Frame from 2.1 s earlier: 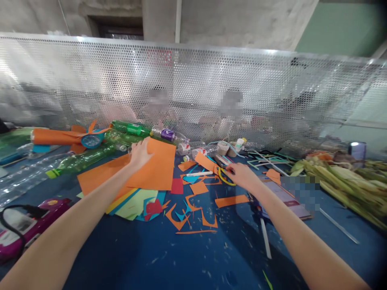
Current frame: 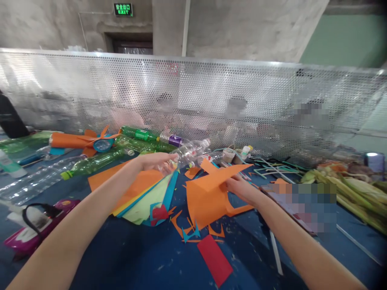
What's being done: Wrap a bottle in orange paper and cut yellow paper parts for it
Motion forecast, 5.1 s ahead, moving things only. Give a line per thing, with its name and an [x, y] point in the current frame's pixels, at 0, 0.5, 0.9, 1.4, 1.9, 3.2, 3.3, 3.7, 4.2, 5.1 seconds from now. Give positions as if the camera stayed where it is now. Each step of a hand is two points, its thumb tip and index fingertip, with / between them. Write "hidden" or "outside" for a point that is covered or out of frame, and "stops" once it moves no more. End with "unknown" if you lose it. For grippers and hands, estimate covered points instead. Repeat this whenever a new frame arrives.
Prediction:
orange paper sheet: [210, 193] [209, 202] [210, 199] [215, 203] [214, 199] [208, 160] [208, 159] [205, 164] [202, 171] [208, 177]
clear plastic bottle: hidden [193, 165] [181, 174] [190, 170] [192, 167] [215, 154] [215, 154] [214, 160] [212, 169] [212, 171]
right hand: [219, 178]/[213, 176] [210, 182]/[208, 185] [213, 180]/[219, 186] [216, 181]/[219, 185] [218, 179]/[219, 183] [223, 163]/[224, 152] [222, 164]/[221, 152] [215, 175]/[215, 161] [210, 184]/[210, 167] [204, 182]/[212, 164]

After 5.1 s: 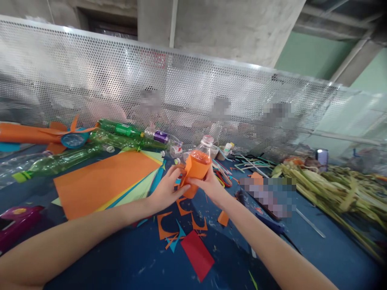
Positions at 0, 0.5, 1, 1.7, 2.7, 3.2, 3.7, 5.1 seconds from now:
left hand: [188, 185]/[189, 178] [187, 185]/[190, 180] [190, 194]/[189, 176] [193, 205]/[191, 169] [192, 205]/[195, 170] [190, 204]/[194, 173] [190, 189]/[189, 163] [192, 203]/[193, 170]
right hand: [189, 178]/[197, 160] [192, 172]/[197, 159] [196, 169]/[200, 159] [204, 163]/[198, 161] [204, 162]/[200, 161] stops

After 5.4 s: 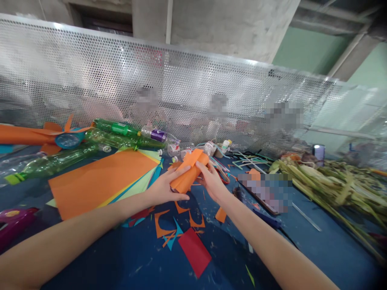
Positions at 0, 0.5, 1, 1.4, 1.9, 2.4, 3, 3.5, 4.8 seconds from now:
left hand: [188, 199]/[189, 167] [190, 198]/[189, 167] [187, 193]/[187, 165] [188, 196]/[188, 166] [189, 201]/[188, 168] [169, 158]/[177, 149] [188, 178]/[183, 157] unknown

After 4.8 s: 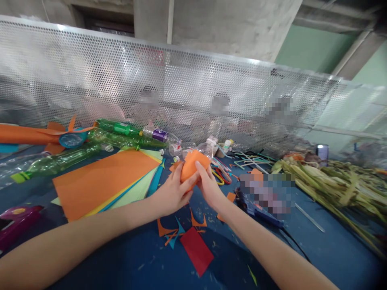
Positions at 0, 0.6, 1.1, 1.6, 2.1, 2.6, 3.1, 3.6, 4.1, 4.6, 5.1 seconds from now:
orange paper sheet: [193, 167] [195, 171] [192, 171] [191, 169] [190, 179] [197, 187] stops
clear plastic bottle: [197, 164] [198, 169] [196, 170] [195, 167] [194, 177] [200, 186] stops
left hand: [191, 191]/[200, 173] [187, 200]/[188, 165] [187, 194]/[191, 171] [184, 186]/[189, 168] [181, 202]/[187, 178] [184, 215]/[187, 180] [182, 210]/[187, 186] [180, 201]/[185, 178] [179, 198]/[186, 182] [180, 201]/[186, 181] [179, 198]/[186, 182]

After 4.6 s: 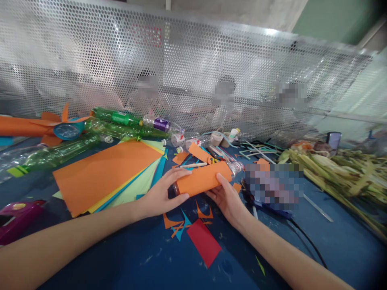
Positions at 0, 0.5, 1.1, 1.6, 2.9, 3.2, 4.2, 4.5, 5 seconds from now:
orange paper sheet: [203, 179] [202, 180] [201, 181] [201, 181] [200, 180] [197, 184] [188, 170] [188, 173] [182, 180]
clear plastic bottle: [206, 178] [205, 179] [205, 180] [205, 179] [204, 179] [201, 181] [192, 166] [192, 169] [187, 175]
blue hot glue gun: [267, 207] [267, 207] [267, 207] [267, 207] [267, 207] [267, 207] [259, 196] [257, 193] [233, 176]
left hand: [186, 196]/[192, 174] [185, 193]/[192, 175] [184, 191]/[191, 173] [184, 189]/[195, 176] [187, 195]/[196, 180] [196, 211]/[200, 167] [185, 189]/[188, 155] [182, 191]/[187, 159] [178, 193]/[187, 162]
right hand: [216, 175]/[212, 171] [215, 175]/[211, 170] [214, 177]/[211, 171] [214, 177]/[211, 169] [213, 177]/[208, 172] [208, 181]/[204, 177] unknown

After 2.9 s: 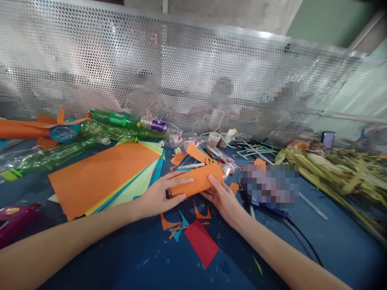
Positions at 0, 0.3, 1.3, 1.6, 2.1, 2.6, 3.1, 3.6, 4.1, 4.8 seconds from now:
orange paper sheet: [197, 180] [194, 185] [185, 171] [185, 174] [179, 181] [177, 180] [174, 183] [177, 182] [172, 184] [176, 182]
clear plastic bottle: [201, 180] [198, 182] [188, 167] [189, 170] [184, 176] [182, 175] stops
blue hot glue gun: [264, 206] [264, 206] [256, 195] [255, 193] [230, 176] [219, 177] [206, 173] [216, 168] [199, 176] [213, 170]
left hand: [184, 196]/[193, 181] [193, 212]/[197, 168] [182, 190]/[185, 156] [179, 192]/[184, 160] [176, 194]/[184, 163] [175, 194]/[183, 161] [176, 196]/[181, 165] stops

